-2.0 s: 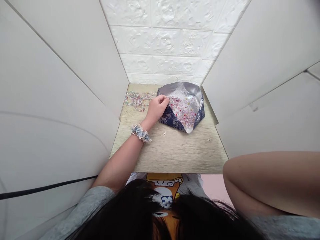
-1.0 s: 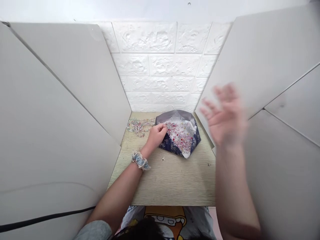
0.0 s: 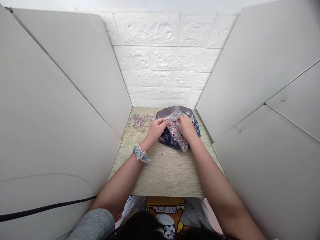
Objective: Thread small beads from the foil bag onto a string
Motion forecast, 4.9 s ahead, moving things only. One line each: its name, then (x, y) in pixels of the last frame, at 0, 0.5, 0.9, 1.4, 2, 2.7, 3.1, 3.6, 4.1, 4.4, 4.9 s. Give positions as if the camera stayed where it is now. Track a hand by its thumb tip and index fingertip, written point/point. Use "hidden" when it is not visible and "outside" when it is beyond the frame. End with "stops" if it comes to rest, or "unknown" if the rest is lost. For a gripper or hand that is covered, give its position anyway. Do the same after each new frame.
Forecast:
small bead: (178, 118) (172, 120) (172, 121) (172, 121) (171, 121) hidden hidden hidden hidden hidden hidden
right hand: (179, 121)/(177, 122) (173, 120)/(172, 120) (173, 121)/(173, 120) (173, 122)/(172, 121) (171, 124)/(171, 123) (171, 125)/(171, 126) (176, 125)/(173, 126) (172, 126)/(170, 125) (174, 127)/(172, 128) (175, 119)/(174, 122) (176, 118)/(173, 120)

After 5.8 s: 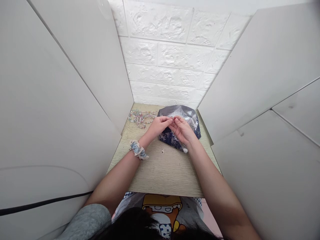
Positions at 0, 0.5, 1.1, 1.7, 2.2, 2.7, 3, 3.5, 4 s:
thin string with threaded beads: (173, 119) (170, 119) (170, 120) (172, 120) (171, 120) (181, 119) (182, 117) (176, 117) (180, 118)
left hand: (174, 120)/(175, 123) (172, 122)/(171, 126) (172, 122)/(169, 127) (174, 120)/(172, 127) (172, 123)/(173, 125) (175, 123)/(173, 126) (168, 118)/(168, 121) (172, 118)/(171, 122) (174, 120)/(172, 124)
right hand: (175, 119)/(176, 118) (173, 120)/(173, 120) (173, 121)/(172, 120) (173, 122)/(173, 122) (174, 122)/(174, 125) (197, 112)/(194, 113) (210, 110)/(208, 112) (191, 112)/(187, 109) (196, 110)/(188, 114)

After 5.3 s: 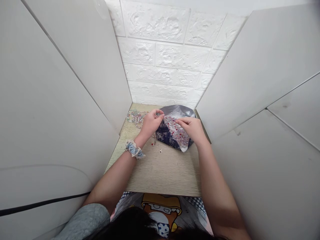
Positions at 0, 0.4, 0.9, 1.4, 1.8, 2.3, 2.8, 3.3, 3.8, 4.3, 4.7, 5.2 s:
left hand: (165, 116)/(164, 116) (163, 112)/(168, 111) (173, 120)/(172, 127) (169, 119)/(168, 123) (165, 117)/(163, 121) (169, 119)/(167, 124) (167, 121)/(165, 124) (169, 119)/(166, 124) (171, 120)/(168, 125) (168, 119)/(166, 123) (171, 120)/(167, 125) (167, 117)/(166, 122)
right hand: (177, 122)/(174, 123) (169, 125)/(165, 125) (173, 123)/(170, 124) (181, 128)/(180, 133) (180, 127)/(178, 129) (179, 127)/(178, 130) (179, 127)/(178, 129) (178, 126)/(177, 128) (180, 123)/(178, 123) (178, 120)/(178, 125) (178, 116)/(180, 124) (177, 117)/(181, 126)

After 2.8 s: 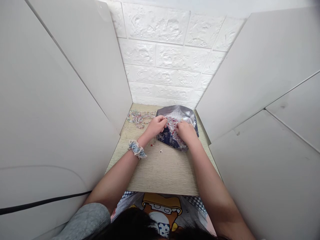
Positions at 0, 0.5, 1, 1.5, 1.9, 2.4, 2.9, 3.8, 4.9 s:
left hand: (167, 121)/(165, 124) (169, 120)/(167, 125) (171, 120)/(168, 125) (169, 119)/(167, 123) (171, 120)/(168, 125) (167, 117)/(166, 123) (171, 120)/(169, 125) (173, 124)/(174, 127) (172, 120)/(173, 126)
right hand: (179, 127)/(178, 129) (178, 126)/(177, 128) (180, 123)/(178, 123) (178, 120)/(178, 125) (178, 117)/(180, 124) (177, 118)/(181, 127) (174, 119)/(178, 128) (171, 122)/(173, 127) (174, 120)/(172, 120)

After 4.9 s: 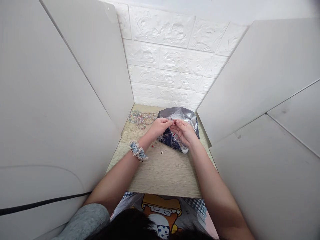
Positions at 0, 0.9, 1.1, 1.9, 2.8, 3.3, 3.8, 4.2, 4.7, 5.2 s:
left hand: (174, 122)/(174, 128) (174, 122)/(174, 127) (174, 122)/(174, 127) (175, 123)/(172, 127) (173, 123)/(175, 126) (174, 121)/(174, 125) (170, 122)/(168, 124) (173, 124)/(173, 127) stops
right hand: (176, 121)/(174, 121) (175, 122)/(173, 121) (174, 123)/(172, 122) (175, 124)/(173, 124) (178, 124)/(175, 124) (185, 126)/(183, 129) (188, 133)/(187, 137) (186, 130)/(184, 132) (176, 123)/(175, 124) (176, 123)/(175, 123)

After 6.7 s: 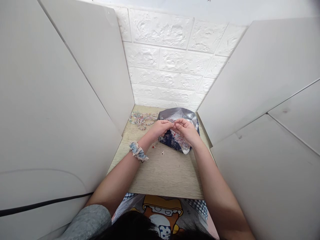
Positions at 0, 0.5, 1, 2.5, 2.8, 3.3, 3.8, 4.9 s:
right hand: (175, 124)/(176, 123) (175, 125)/(175, 124) (173, 127)/(173, 126) (174, 127)/(173, 127) (174, 126)/(172, 127) (174, 126)/(172, 127) (175, 126)/(171, 126) (176, 125)/(172, 124)

